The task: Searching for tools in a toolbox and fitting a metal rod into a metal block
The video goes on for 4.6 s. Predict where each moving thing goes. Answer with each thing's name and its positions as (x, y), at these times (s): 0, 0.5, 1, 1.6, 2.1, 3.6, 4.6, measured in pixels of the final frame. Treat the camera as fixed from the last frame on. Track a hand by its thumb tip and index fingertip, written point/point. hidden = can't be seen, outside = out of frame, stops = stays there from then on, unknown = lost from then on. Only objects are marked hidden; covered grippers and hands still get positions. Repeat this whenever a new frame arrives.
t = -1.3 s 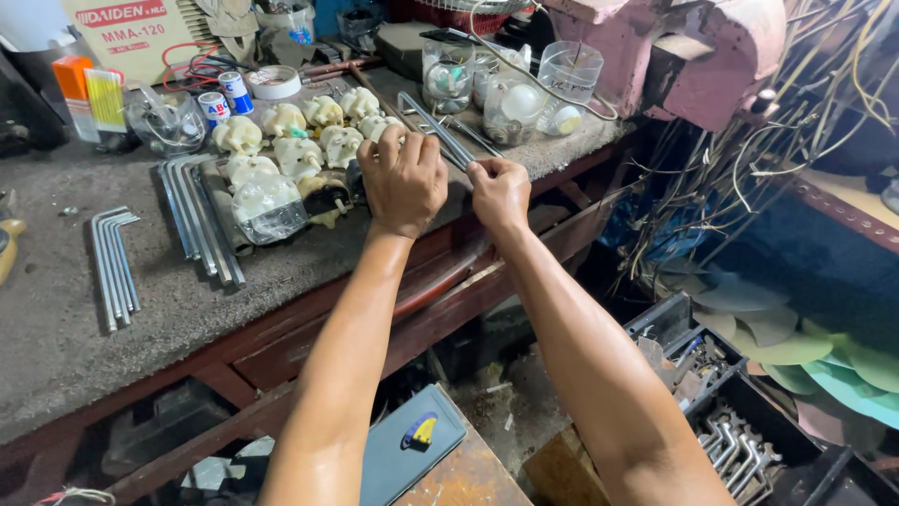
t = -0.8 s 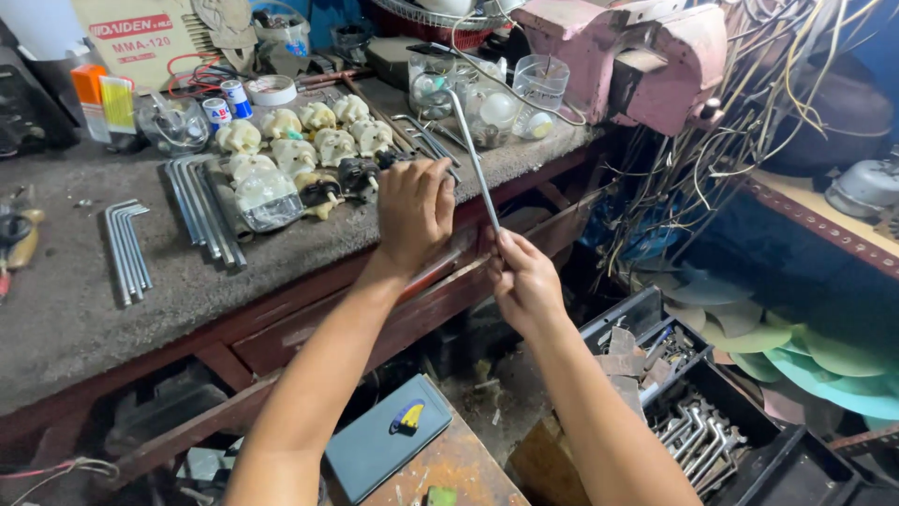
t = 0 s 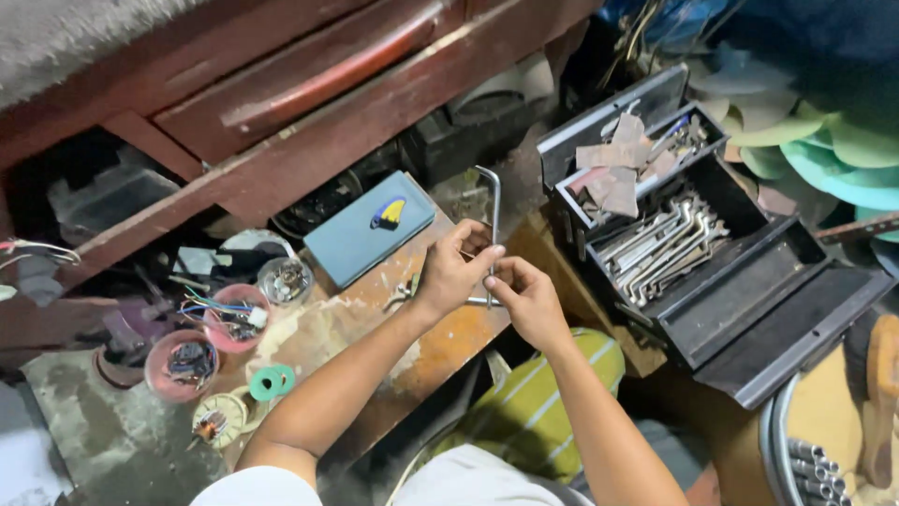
L-shaped steel rod: (496, 225) (469, 300) (461, 298) (454, 290) (477, 283) (544, 268) (497, 297)
green metal block with attached rod: (410, 287) (410, 287) (410, 287) (428, 281) (440, 276) (487, 292) (480, 287)
left hand: (498, 248)/(492, 238) (455, 234)/(451, 225) (412, 229)/(422, 235) (434, 295)/(411, 284) (438, 285)/(416, 273) (491, 308)/(491, 278) (493, 300)/(487, 271)
right hand: (488, 284)/(487, 270) (483, 331)/(467, 322) (497, 326)/(482, 332) (475, 317)/(468, 312) (477, 305)/(475, 292) (498, 294)/(508, 278) (511, 302)/(498, 271)

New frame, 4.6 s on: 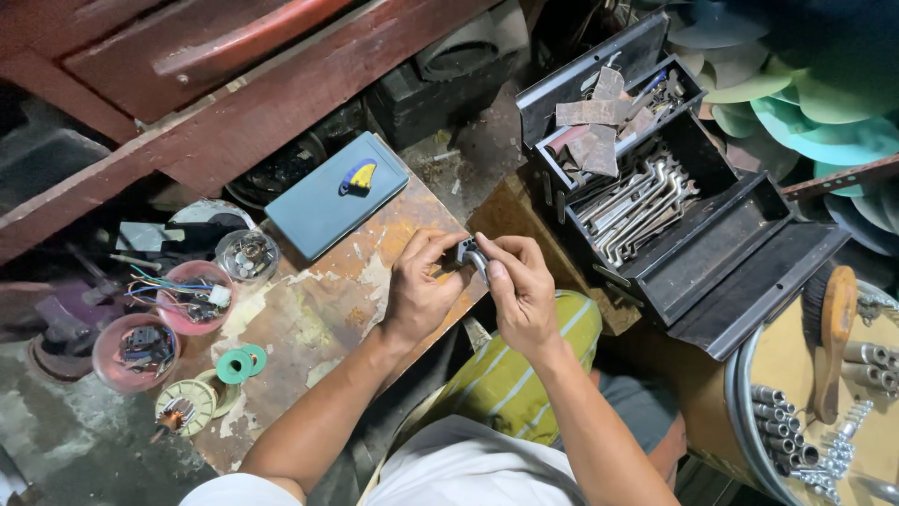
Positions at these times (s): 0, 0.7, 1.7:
L-shaped steel rod: (479, 263) (439, 326) hidden
green metal block with attached rod: (461, 253) (456, 264) (431, 263)
left hand: (474, 266)/(467, 236) (463, 267)/(457, 245) (429, 262)/(429, 250)
right hand: (494, 267)/(479, 236) (472, 265)/(469, 235) (431, 272)/(437, 254)

